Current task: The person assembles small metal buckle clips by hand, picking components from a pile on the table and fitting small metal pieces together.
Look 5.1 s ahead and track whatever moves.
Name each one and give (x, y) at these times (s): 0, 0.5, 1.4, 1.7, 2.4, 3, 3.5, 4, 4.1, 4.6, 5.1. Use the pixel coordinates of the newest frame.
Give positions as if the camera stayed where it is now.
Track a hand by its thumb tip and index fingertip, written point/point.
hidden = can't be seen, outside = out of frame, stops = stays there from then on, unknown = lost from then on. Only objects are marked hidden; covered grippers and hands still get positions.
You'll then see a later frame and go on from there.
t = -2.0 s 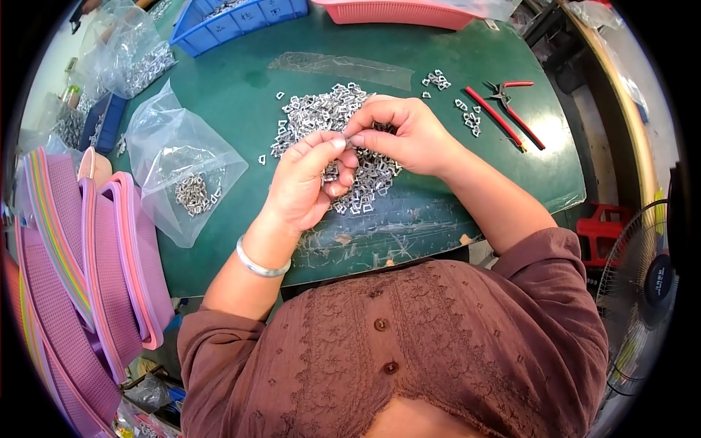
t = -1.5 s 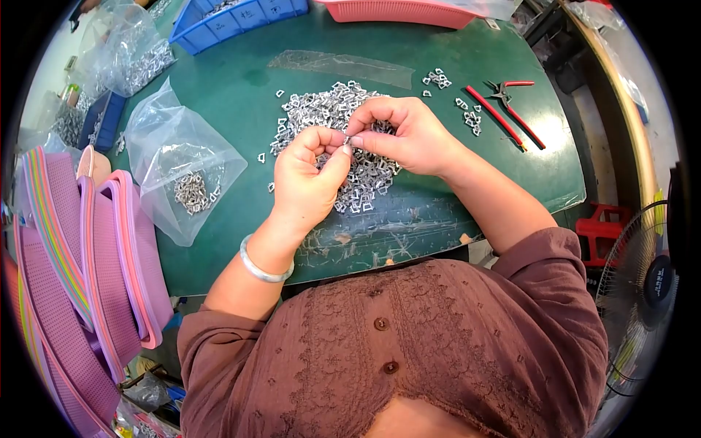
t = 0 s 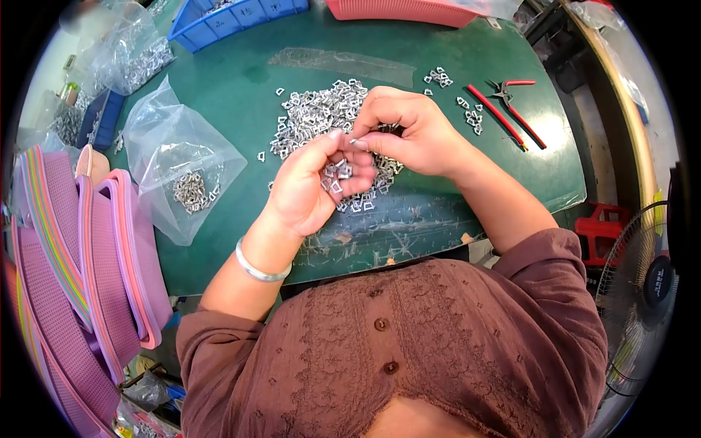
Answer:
handful of silver buckle pieces: (336, 174) (324, 155) (324, 157) (328, 158) (328, 169) (331, 165) (332, 168) (331, 175) (331, 174) (328, 166) (335, 173)
bunch of assembled metal clips: (387, 129) (387, 124) (384, 133) (383, 128) (381, 115) (382, 127) (382, 137) (384, 125) (385, 123) (387, 109) hidden
left hand: (328, 130)/(354, 140) (349, 142)/(347, 139) (293, 117)/(337, 111) (300, 118)/(340, 113) (319, 125)/(350, 130) (304, 120)/(351, 120) (313, 123)/(353, 122) (335, 136)/(343, 140) (336, 135)/(343, 141) (308, 118)/(351, 121) (317, 122)/(359, 125)
right hand: (365, 145)/(360, 136) (363, 141)/(360, 132) (358, 147)/(349, 140) (354, 151)/(345, 144) (376, 101)/(374, 103) (362, 155)/(353, 147) (361, 148)/(356, 142) (358, 130)/(353, 132) (358, 130)/(353, 132) (388, 92)/(379, 92) (360, 157)/(346, 155)

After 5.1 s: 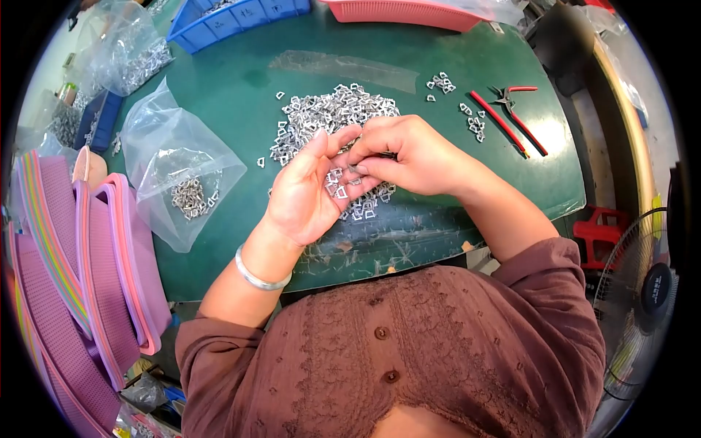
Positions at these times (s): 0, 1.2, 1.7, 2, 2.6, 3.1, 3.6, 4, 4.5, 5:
handful of silver buckle pieces: (337, 182) (335, 178) (337, 178) (335, 178) (334, 177) (333, 178) (331, 175) (329, 174) (326, 173) (323, 169)
bunch of assembled metal clips: hidden (390, 133) (382, 154) (384, 150) (398, 138) (394, 144) (389, 151) (374, 172) (395, 167) (365, 172)
left hand: (320, 130)/(362, 133) (314, 127)/(360, 131) (311, 128)/(353, 125) (308, 126)/(353, 123) (307, 124)/(355, 123) (304, 124)/(355, 128) (298, 121)/(354, 125) (293, 124)/(350, 124) (286, 122)/(348, 120) (276, 131)/(327, 109)
right hand: (363, 167)/(349, 165) (382, 124)/(375, 121) (368, 165)/(357, 161) (369, 163)/(364, 156) (386, 132)/(383, 124) (364, 178)/(352, 169) (376, 150)/(375, 145) (354, 188)/(347, 176) (365, 156)/(362, 153) (335, 189)/(341, 183)

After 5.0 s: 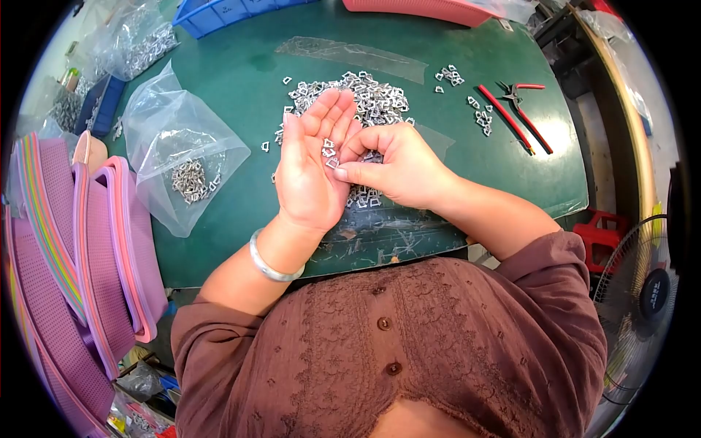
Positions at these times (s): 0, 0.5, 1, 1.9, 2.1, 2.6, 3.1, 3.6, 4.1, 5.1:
handful of silver buckle pieces: (330, 153) (324, 152) (324, 150) (333, 150) (341, 153) (347, 160) (345, 161) (345, 160) hidden hidden
bunch of assembled metal clips: (372, 158) (368, 165) (369, 169) (384, 135) (386, 135) (391, 135) (396, 135) (377, 149) (381, 137) hidden
left hand: (284, 113)/(337, 93) (263, 117)/(328, 88) (256, 120)/(328, 88) (291, 112)/(340, 93) (305, 114)/(352, 97) (314, 115)/(371, 105) (310, 109)/(370, 99) (297, 112)/(357, 101) (302, 111)/(366, 105) (183, 155)/(191, 148)
right hand: (341, 174)/(348, 168) (342, 175)/(342, 167) (340, 177)/(341, 169) (357, 147)/(346, 138) (360, 151)/(348, 143) (359, 151)/(352, 150) (381, 112)/(376, 116) (356, 166)/(348, 154) (359, 154)/(350, 147) (342, 146)/(310, 132)

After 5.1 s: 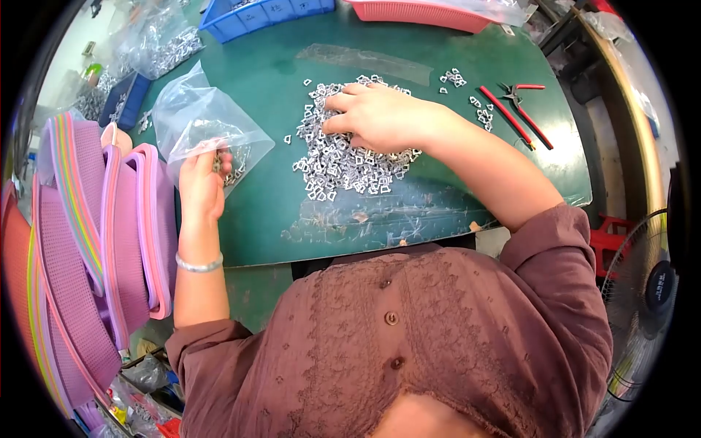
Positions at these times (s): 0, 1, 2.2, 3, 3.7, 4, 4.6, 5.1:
left hand: (213, 143)/(221, 137) (317, 95)/(352, 90) (324, 103)/(371, 98) (317, 100)/(366, 95) (323, 103)/(370, 99) (325, 105)/(373, 103) (323, 101)/(370, 99) (320, 100)/(369, 97)
right hand: (355, 138)/(328, 126) (358, 124)/(336, 121) (385, 108)/(378, 100) (385, 104)/(379, 101) (388, 117)/(373, 108) (387, 123)/(382, 112) (390, 93)/(382, 95) (392, 91)/(384, 94)

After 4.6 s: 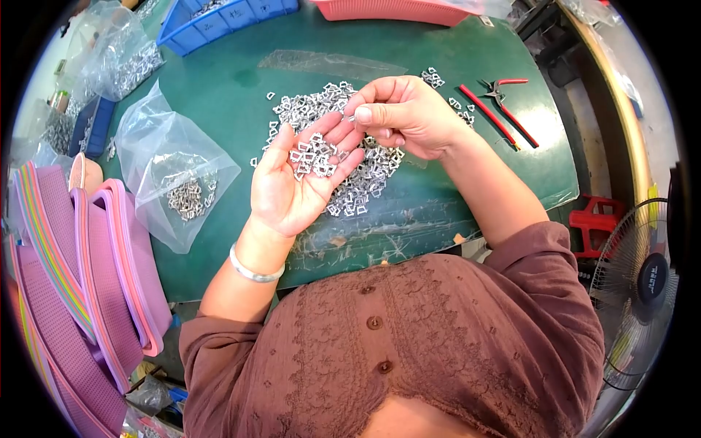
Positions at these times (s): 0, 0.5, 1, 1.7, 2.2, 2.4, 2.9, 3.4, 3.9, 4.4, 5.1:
right hand: (359, 110)/(351, 113) (362, 109)/(353, 113) (353, 152)/(341, 143) (338, 153)/(340, 146) (345, 133)/(345, 130) (351, 125)/(346, 121) (338, 149)/(341, 143) (344, 128)/(342, 133) (349, 133)/(344, 129) (340, 150)/(339, 142) (349, 146)/(346, 142)

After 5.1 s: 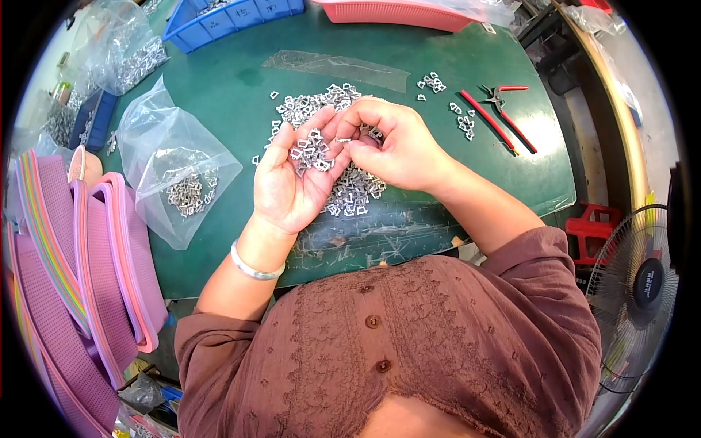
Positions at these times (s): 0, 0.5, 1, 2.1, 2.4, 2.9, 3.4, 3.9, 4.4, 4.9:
large handful of silver buckle pieces: (311, 152) (311, 154) (306, 151) (309, 152) (305, 149) (311, 154) (314, 155) (319, 159) (324, 168) (323, 168)
small silver buckle clip: (343, 140) (335, 107) (305, 91) (262, 20) outside hidden hidden hidden hidden hidden
small silver buckle clip: hidden hidden hidden hidden hidden (314, 131) (331, 137) stops
left hand: (284, 122)/(331, 112) (283, 123)/(330, 111) (279, 120)/(328, 106) (281, 122)/(328, 110) (274, 120)/(324, 106) (279, 122)/(331, 108) (286, 123)/(333, 110) (298, 125)/(337, 120) (317, 135)/(338, 132) (315, 135)/(335, 131)
right hand: (352, 146)/(350, 142) (344, 110)/(337, 107) (317, 93)/(308, 87) (265, 16)/(274, 19) outside (327, 133)/(320, 126) (340, 137)/(334, 133) (346, 138)/(346, 135) (344, 144)/(342, 135) (340, 140)/(340, 133)

